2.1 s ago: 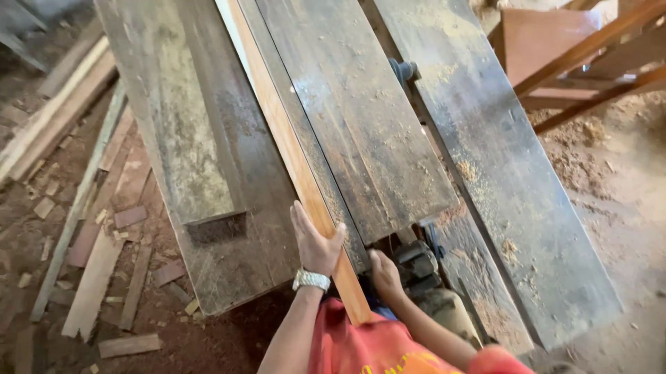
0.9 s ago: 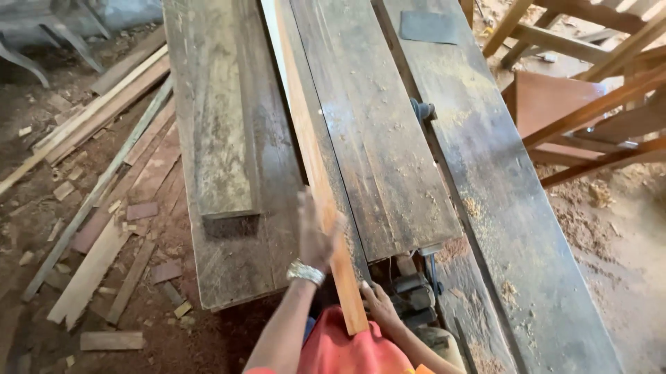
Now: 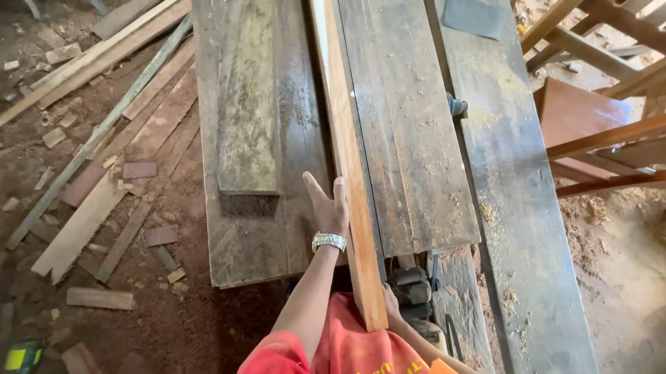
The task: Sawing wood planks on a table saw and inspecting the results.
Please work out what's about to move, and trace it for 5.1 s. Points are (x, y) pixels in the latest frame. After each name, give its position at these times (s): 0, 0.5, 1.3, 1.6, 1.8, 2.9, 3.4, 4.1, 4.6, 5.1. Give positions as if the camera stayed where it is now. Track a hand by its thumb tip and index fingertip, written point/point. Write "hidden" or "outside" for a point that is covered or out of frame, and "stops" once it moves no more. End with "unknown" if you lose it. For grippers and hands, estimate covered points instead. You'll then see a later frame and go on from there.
long reddish wooden plank: (349, 163) (342, 145) (341, 142) (346, 137) (343, 135) (352, 146) stops
dark metal saw fence: (362, 156) (359, 148) (358, 146) (361, 143) (356, 141) (367, 149) stops
left hand: (340, 178)/(303, 173) (368, 187)/(334, 168) (366, 188)/(330, 163) (353, 165)/(323, 152) (255, 109)/(257, 105) (374, 198)/(340, 172) stops
right hand: (379, 285)/(373, 282) (375, 282)/(372, 276) (368, 287)/(370, 272) (369, 281)/(366, 269) (370, 278)/(368, 273) (391, 265)/(373, 273) (394, 259)/(367, 265) (394, 257)/(364, 262) (385, 261)/(366, 259) (380, 271)/(367, 267)

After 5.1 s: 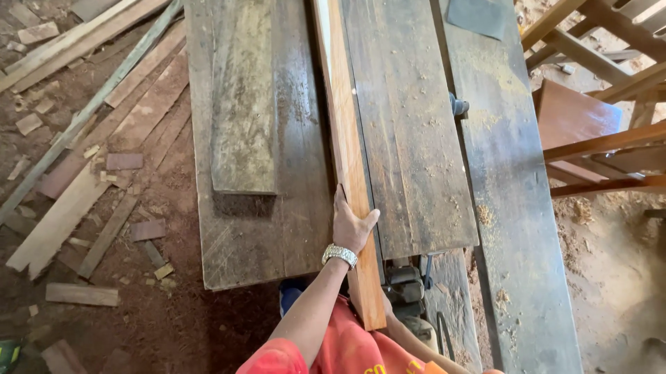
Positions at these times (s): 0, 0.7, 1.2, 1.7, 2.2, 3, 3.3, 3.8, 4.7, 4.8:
long reddish wooden plank: (351, 163) (346, 165) (342, 168) (343, 169) (344, 167) (343, 162) (338, 164) (337, 168) (335, 175) (335, 177)
left hand: (376, 211)/(336, 185) (373, 221)/(334, 192) (366, 221)/(329, 191) (365, 224)/(330, 192) (365, 224)/(330, 193) (365, 223)/(330, 193) (362, 224)/(327, 193) (361, 221)/(323, 194) (362, 259)/(327, 226) (361, 257)/(327, 225)
right hand: (373, 282)/(359, 277) (369, 286)/(356, 291) (370, 283)/(359, 286) (366, 286)/(353, 291) (367, 285)/(351, 293) (367, 280)/(362, 282) (366, 268)/(362, 272) (359, 270)/(357, 269) (357, 274)/(353, 269) (357, 276)/(352, 269)

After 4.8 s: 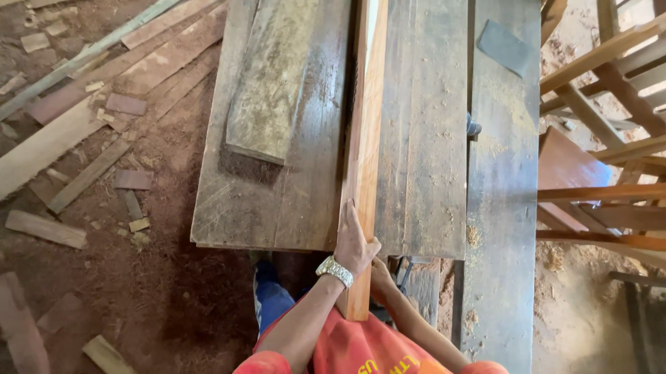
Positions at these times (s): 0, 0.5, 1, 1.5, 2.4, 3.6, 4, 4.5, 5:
long reddish wooden plank: (365, 156) (365, 159) (360, 158) (362, 162) (362, 157) (358, 134) (355, 126) (346, 136) (343, 155)
dark metal saw fence: hidden hidden hidden hidden (378, 160) (375, 139) (375, 133) (369, 139) (369, 160)
left hand: (372, 238)/(348, 199) (357, 274)/(332, 246) (332, 253)/(341, 264) (332, 252)/(342, 259) (332, 247)/(343, 266) (330, 242)/(345, 255) (328, 238)/(347, 257) (330, 245)/(345, 258) (327, 250)/(349, 264)
right hand: (357, 261)/(353, 253) (361, 256)/(353, 252) (356, 255)/(353, 251) (357, 257)/(355, 255) (359, 257)/(357, 262) (362, 250)/(362, 260) (372, 257)/(368, 253) (374, 262)/(364, 264) (382, 263)/(374, 265)

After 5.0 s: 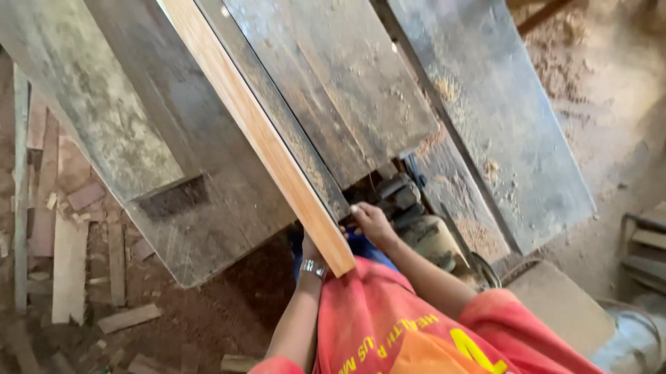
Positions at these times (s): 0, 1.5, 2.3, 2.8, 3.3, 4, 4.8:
long reddish wooden plank: (252, 125) (275, 114) (281, 112) (261, 126) (244, 133) (250, 142) (270, 106)
dark metal saw fence: (276, 112) (267, 125) (263, 122) (261, 121) (281, 113) (283, 123) (249, 113)
left hand: (303, 220)/(331, 218) (290, 210)/(324, 208) (292, 207)/(328, 201) (290, 214)/(320, 201) (316, 216)/(329, 211) (307, 215)/(324, 209) (289, 217)/(324, 209)
right hand: (353, 204)/(348, 210) (347, 212)/(353, 222) (347, 223)/(351, 222) (350, 230)/(350, 216) (360, 223)/(359, 219) (360, 214)/(351, 230) unknown

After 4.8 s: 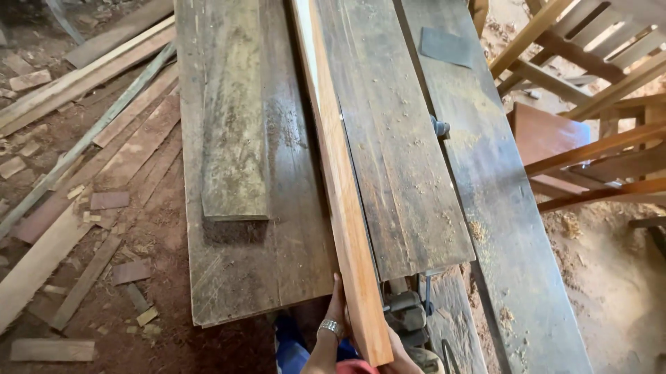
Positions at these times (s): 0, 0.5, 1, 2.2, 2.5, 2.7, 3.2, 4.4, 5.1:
long reddish wooden plank: (340, 182) (351, 185) (364, 188) (430, 169) (432, 169) (446, 172) (450, 158) stops
dark metal saw fence: (356, 182) (356, 182) (356, 182) (356, 182) (356, 182) (350, 170) (351, 159) stops
left hand: (335, 274)/(360, 279) (326, 294)/(343, 319) (355, 271)/(374, 264) (373, 290)/(356, 267) (374, 266)/(347, 242) (360, 266)/(346, 237) (372, 262)/(350, 230) stops

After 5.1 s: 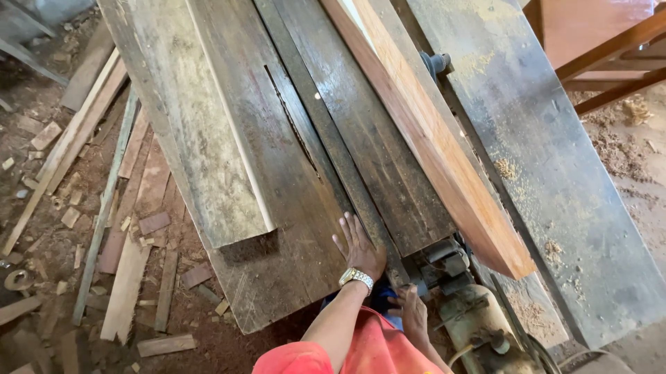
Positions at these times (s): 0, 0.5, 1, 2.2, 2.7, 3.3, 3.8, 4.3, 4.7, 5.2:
dark metal saw fence: (331, 142) (330, 143) (331, 146) (329, 149) (334, 159) (326, 168) (336, 154) stops
left hand: (380, 246)/(351, 216) (380, 244)/(351, 214) (378, 245)/(351, 215) (391, 281)/(375, 291) (388, 287)/(380, 288) (397, 303)/(380, 305) (346, 320)/(344, 323) (327, 347)/(324, 344) (331, 341)/(326, 340) (337, 339)/(334, 334)
right hand: (414, 283)/(398, 286) (417, 280)/(398, 288) (418, 275)/(398, 290) (400, 270)/(398, 268) (391, 276)/(395, 275) (407, 294)/(410, 282) (437, 284)/(432, 287) (473, 256)/(473, 250) (469, 240)/(476, 229) (467, 231)/(474, 220)

